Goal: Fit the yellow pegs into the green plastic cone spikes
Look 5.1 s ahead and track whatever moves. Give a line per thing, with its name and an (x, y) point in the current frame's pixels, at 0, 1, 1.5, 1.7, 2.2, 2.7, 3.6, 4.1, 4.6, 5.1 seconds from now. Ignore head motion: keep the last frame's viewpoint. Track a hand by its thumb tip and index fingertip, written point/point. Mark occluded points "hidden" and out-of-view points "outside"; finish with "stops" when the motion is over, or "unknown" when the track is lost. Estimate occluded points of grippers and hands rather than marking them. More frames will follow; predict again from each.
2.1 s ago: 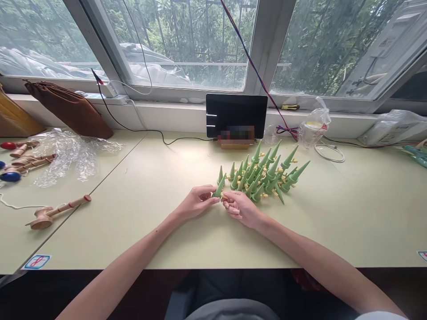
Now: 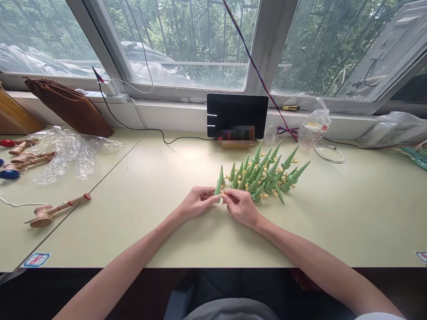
green plastic cone spike: (218, 187) (210, 197) stops
small yellow peg: (222, 193) (216, 201) stops
left hand: (221, 197)/(222, 202) (214, 192)/(212, 181) (210, 187)/(211, 184) (209, 185)/(209, 184) (209, 186)/(210, 185) (209, 186)/(210, 186) (211, 187)/(211, 191) (215, 198)/(222, 196) (210, 190)/(215, 191) (214, 191)/(217, 193)
right hand: (222, 196)/(224, 204) (223, 194)/(221, 195) (226, 195)/(218, 189) (225, 196)/(216, 188) (225, 196)/(216, 189) (225, 195)/(218, 189) (227, 197)/(219, 190) (223, 201)/(216, 194) stops

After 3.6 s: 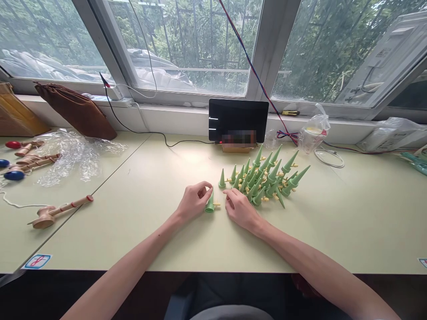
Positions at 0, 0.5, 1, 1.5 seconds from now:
left hand: (212, 190)/(212, 194) (216, 201)/(223, 199) (212, 193)/(216, 194) (216, 194)/(218, 196)

